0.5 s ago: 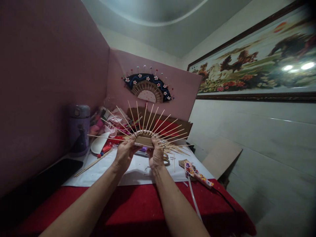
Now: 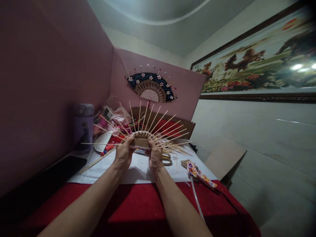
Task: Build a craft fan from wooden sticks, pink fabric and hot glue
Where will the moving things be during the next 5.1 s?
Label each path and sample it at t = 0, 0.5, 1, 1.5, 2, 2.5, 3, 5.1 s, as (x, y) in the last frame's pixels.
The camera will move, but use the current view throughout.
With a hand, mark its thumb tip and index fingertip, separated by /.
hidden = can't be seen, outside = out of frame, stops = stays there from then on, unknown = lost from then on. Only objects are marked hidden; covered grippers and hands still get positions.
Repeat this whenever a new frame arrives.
cardboard fan base with wooden sticks: (141, 140) (144, 139) (147, 138) (147, 138) (146, 139) (146, 138) (146, 138) (169, 132)
left hand: (135, 135)/(134, 135) (135, 134)/(136, 136) (139, 139)/(139, 141) (138, 137)/(138, 140) stops
right hand: (149, 137)/(149, 136) (153, 136)/(154, 136) (156, 135)/(156, 138) (156, 135)/(155, 137) (155, 136)/(154, 138) (156, 135)/(154, 139) (156, 135)/(154, 139) (177, 134)/(175, 137)

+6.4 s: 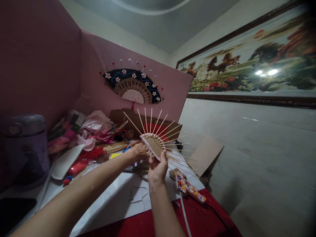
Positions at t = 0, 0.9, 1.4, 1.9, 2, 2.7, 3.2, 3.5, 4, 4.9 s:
cardboard fan base with wooden sticks: (155, 145) (154, 145) (156, 146) (151, 146) (150, 146) (135, 151) (126, 150) (125, 148) (122, 146) (131, 154)
pink fabric semicircle: hidden hidden (142, 148) (120, 149) (115, 156) (120, 163) (120, 161) (121, 160) (119, 156) (118, 164)
right hand: (165, 148)/(161, 150) (165, 149)/(161, 149) (166, 149)/(162, 152) (163, 148)/(158, 152) (161, 148)/(156, 152) (145, 150)/(142, 152) (139, 152)/(136, 154) (139, 151)/(136, 155) (141, 152)/(130, 157) (148, 151)/(141, 152)

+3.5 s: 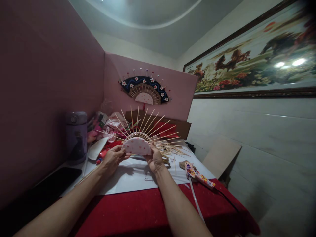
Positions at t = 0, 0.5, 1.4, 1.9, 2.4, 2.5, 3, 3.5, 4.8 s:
cardboard fan base with wooden sticks: (140, 137) (138, 136) (144, 143) (145, 142) (143, 142) (142, 142) (135, 143) (139, 139) (140, 139)
pink fabric semicircle: (137, 146) (136, 143) (135, 150) (131, 153) (133, 158) stops
left hand: (128, 150)/(126, 147) (125, 148)/(124, 147) (123, 150)/(123, 149) (122, 153)/(120, 151) (127, 150)/(124, 146) (131, 149)/(130, 147) (134, 146)/(135, 147) (144, 142)/(143, 144) (135, 138)/(134, 140)
right hand: (151, 139)/(149, 143) (153, 141)/(144, 144) (159, 140)/(153, 142) (161, 140)/(155, 142) (158, 140)/(153, 141) (157, 140)/(152, 141) (148, 141)/(143, 143) (146, 142)/(143, 144) (149, 137)/(149, 144)

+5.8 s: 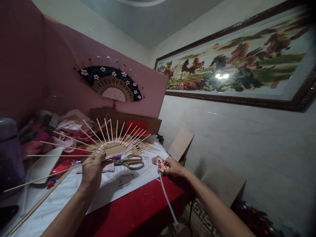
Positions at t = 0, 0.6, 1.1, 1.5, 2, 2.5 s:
cardboard fan base with wooden sticks: (115, 149) (116, 151) (122, 151) (125, 152) stops
floral hot glue gun: (163, 165) (169, 153) (166, 156) (140, 167) stops
left hand: (108, 151)/(106, 154) (110, 152)/(107, 155) (116, 152)/(116, 152) (117, 153)/(118, 154) stops
right hand: (165, 172)/(163, 167) (169, 157)/(168, 155) (163, 161)/(161, 170) (137, 176)/(139, 188) (134, 175)/(139, 191) (135, 174)/(140, 190)

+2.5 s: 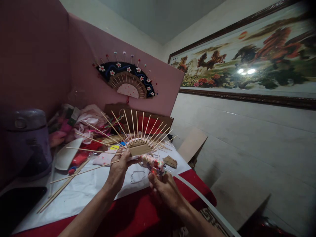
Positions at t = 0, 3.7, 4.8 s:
floral hot glue gun: (154, 165) (158, 166) (161, 165)
right hand: (149, 172)/(153, 189) (150, 167)/(153, 185) (153, 166)/(157, 184)

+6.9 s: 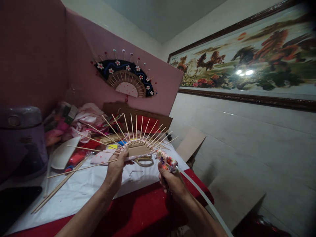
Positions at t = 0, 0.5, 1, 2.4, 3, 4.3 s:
cardboard fan base with wooden sticks: (138, 149) (139, 150) (140, 150) (143, 152) (143, 153) (145, 154)
floral hot glue gun: (167, 162) (167, 161) (168, 159) (169, 159) (170, 160) (168, 155)
left hand: (129, 148)/(129, 152) (129, 148)/(129, 151) (131, 148)/(131, 152) (133, 150)/(135, 156) (133, 150)/(135, 153) (137, 152)/(139, 148)
right hand: (158, 161)/(161, 180) (159, 161)/(161, 180) (159, 158)/(161, 176) (160, 159)/(166, 179) (161, 160)/(167, 183) (158, 155)/(166, 176)

